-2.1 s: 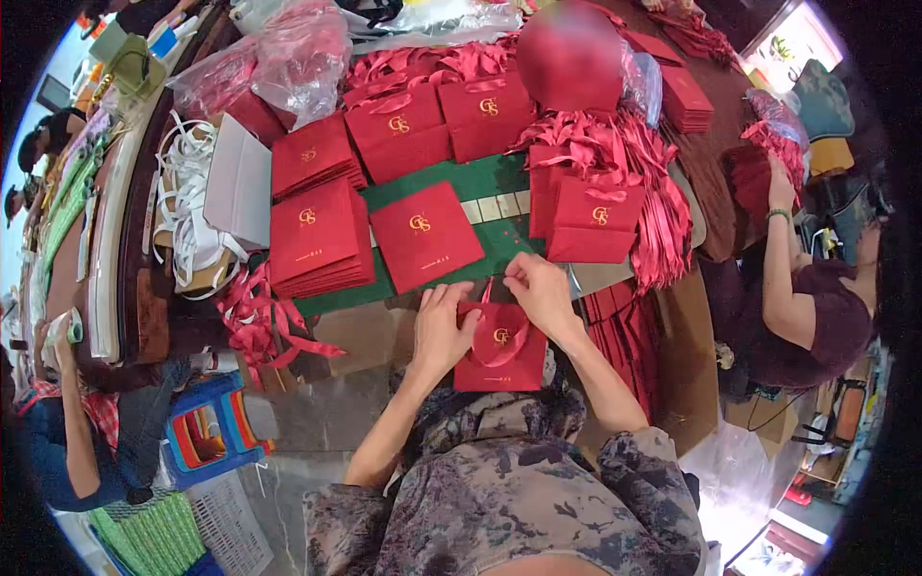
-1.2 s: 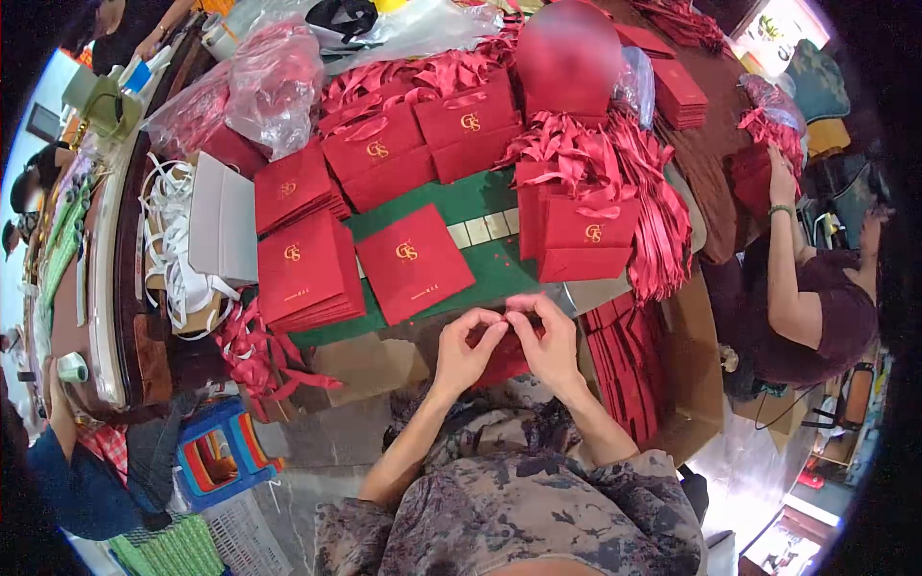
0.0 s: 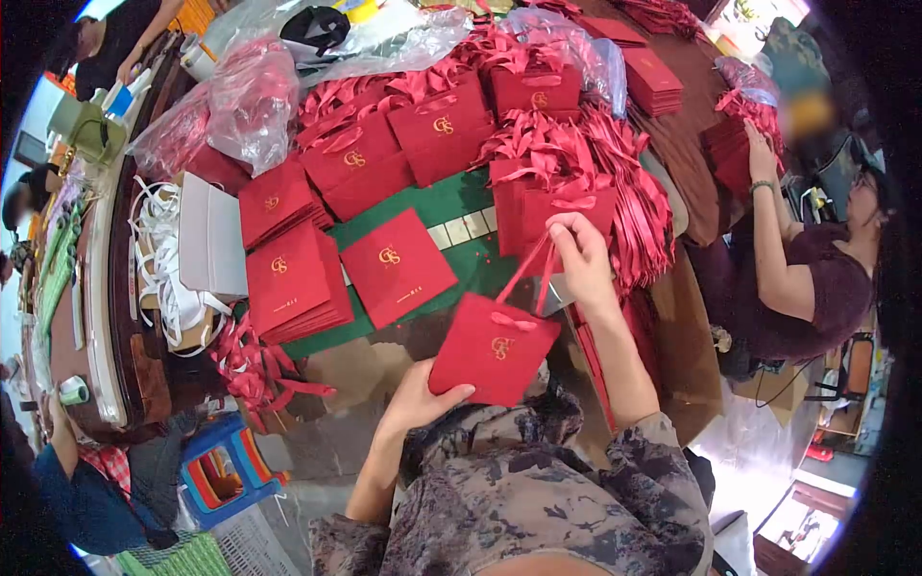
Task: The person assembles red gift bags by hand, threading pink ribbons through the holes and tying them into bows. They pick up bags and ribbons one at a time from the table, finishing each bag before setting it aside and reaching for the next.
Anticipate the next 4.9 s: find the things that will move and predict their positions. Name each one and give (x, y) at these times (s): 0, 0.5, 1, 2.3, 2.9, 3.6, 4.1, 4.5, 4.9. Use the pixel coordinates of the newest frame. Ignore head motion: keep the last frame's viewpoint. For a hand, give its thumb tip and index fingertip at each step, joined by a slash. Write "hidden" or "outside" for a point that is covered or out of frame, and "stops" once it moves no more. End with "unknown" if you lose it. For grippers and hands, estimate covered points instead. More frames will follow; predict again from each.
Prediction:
red gift bag with gold logo: (493, 350) (464, 358) (436, 328) (452, 339) (441, 338) (462, 344) (467, 344) stops
pink satin ribbon: (536, 268) (501, 280) (447, 292) (457, 270) (413, 269) stops
pink satin ribbon: hidden hidden hidden (576, 302) (494, 352) (495, 329) (489, 328) (489, 328) (501, 353)
left hand: (474, 388)/(467, 364) (452, 393)/(435, 359) (449, 390)/(439, 369) (506, 364)/(505, 333) (487, 350)/(488, 349) (451, 322)/(442, 303) (460, 331)/(455, 318) (459, 331)/(454, 319) (467, 332)/(462, 325)
right hand: (551, 227)/(545, 227) (513, 283)/(516, 253) (457, 309)/(439, 291) (575, 320)/(581, 314) (494, 348)/(492, 330) (476, 323)/(476, 314) (475, 323)/(482, 320) (479, 329)/(482, 319) (485, 316)/(486, 309)

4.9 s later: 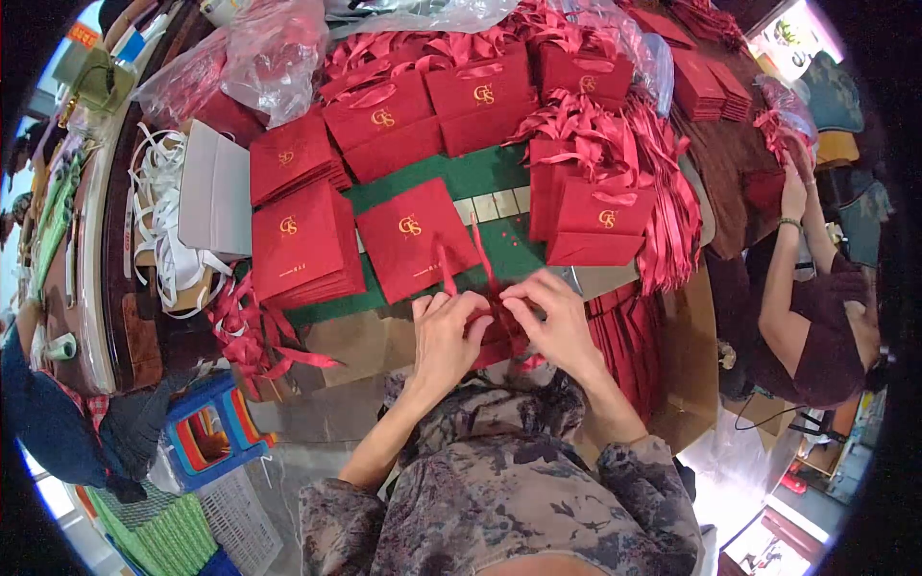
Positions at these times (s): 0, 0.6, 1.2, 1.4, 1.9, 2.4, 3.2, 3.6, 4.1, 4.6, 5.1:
red gift bag with gold logo: (493, 331) (503, 335) (490, 332) (484, 325) (475, 310) (460, 301) (460, 301) (470, 308) (460, 313) (464, 320) (469, 318)
pink satin ribbon: (521, 346) (538, 357) (508, 326) (503, 326) (523, 328) (530, 325) (526, 331) (496, 340) (462, 304) (443, 300) (447, 301)
left hand: (487, 319)/(483, 310) (504, 327)/(495, 318) (488, 304)/(475, 302) (486, 293)/(472, 293) (467, 263)/(456, 253) (514, 318)/(513, 308) (516, 323)/(522, 322) (454, 308)/(447, 289) (421, 298)/(417, 281) (425, 299)/(425, 294) (432, 297)/(431, 293)
right hand: (509, 305)/(511, 297) (506, 310)/(506, 302) (508, 306)/(526, 289) (511, 345)/(521, 333) (556, 351)/(559, 345) (550, 331)/(551, 322) (528, 341)/(529, 314) (525, 318)/(520, 306) (459, 296)/(459, 288) (455, 304)/(460, 296) (454, 305)/(461, 297)

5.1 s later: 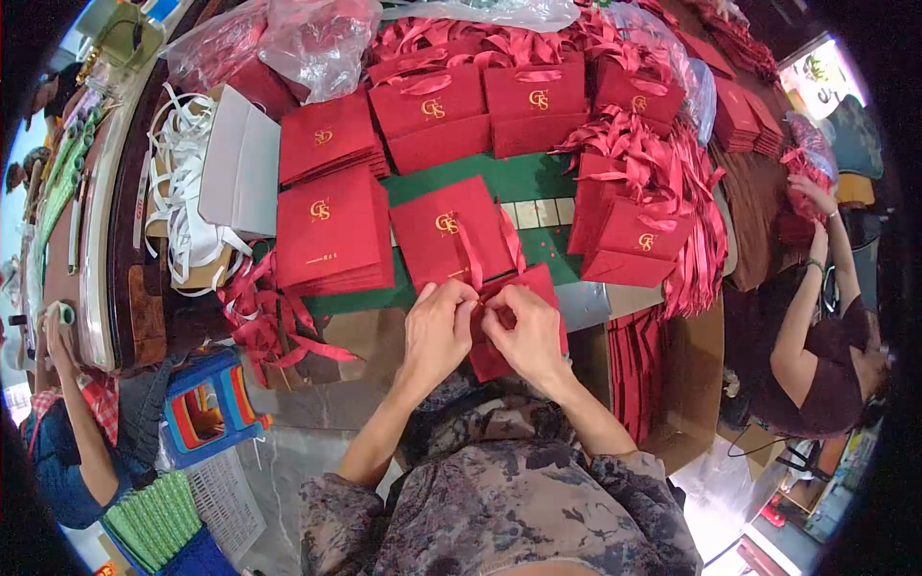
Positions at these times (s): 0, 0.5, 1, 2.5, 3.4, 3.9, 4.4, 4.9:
red gift bag with gold logo: (500, 325) (505, 326) (519, 337) (506, 343) (491, 329) (499, 339) (486, 341) (491, 343)
pink satin ribbon: (483, 307) (484, 313) (512, 341) (550, 330) (565, 327) (557, 350) (481, 323) (477, 321)
left hand: (468, 302)/(468, 297) (473, 311)/(473, 304) (495, 326)/(496, 320) (525, 309)/(528, 303) (553, 330)/(557, 323) (502, 329)/(500, 311) (447, 320)/(444, 307) (461, 324)/(464, 315)
right hand: (489, 312)/(497, 304) (492, 313)/(500, 303) (506, 308)/(510, 300) (558, 344)/(561, 340) (572, 336)/(577, 324) (574, 330)/(573, 322) (483, 328)/(485, 318) (487, 328)/(493, 318)

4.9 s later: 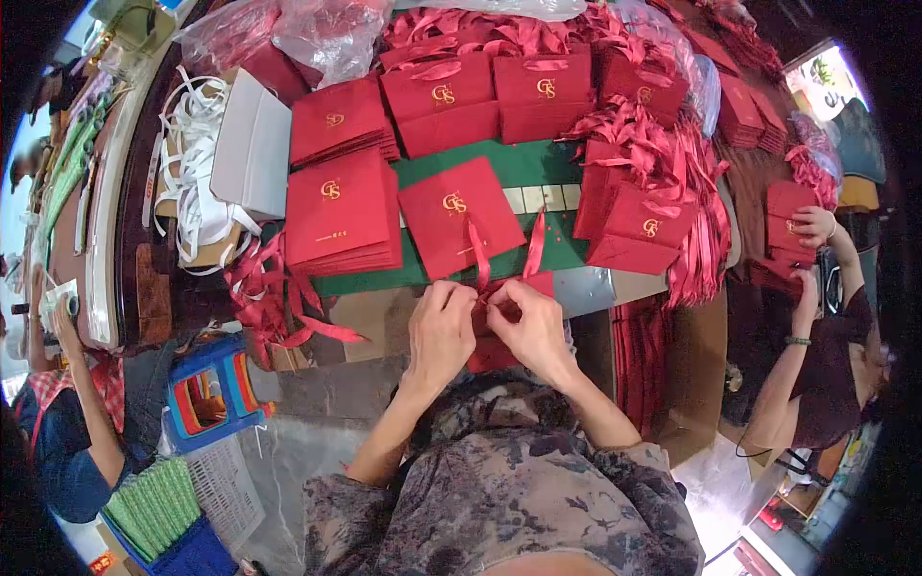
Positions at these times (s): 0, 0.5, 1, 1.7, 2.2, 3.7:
red gift bag with gold logo: (497, 324) (512, 317) (520, 330) (522, 332) (523, 331) (528, 324)
pink satin ribbon: (484, 301) (490, 304) (523, 340) (510, 338) (532, 329) (526, 309)
left hand: (468, 304)/(471, 295) (477, 302)/(478, 299) (501, 315)/(496, 303) (498, 307)/(495, 301) (494, 299)/(487, 285) (514, 285)/(502, 269)
right hand: (493, 309)/(499, 299) (496, 303)/(504, 296) (524, 291)/(526, 284) (504, 287)/(511, 285) (543, 277)/(560, 277) (541, 272)/(540, 267)

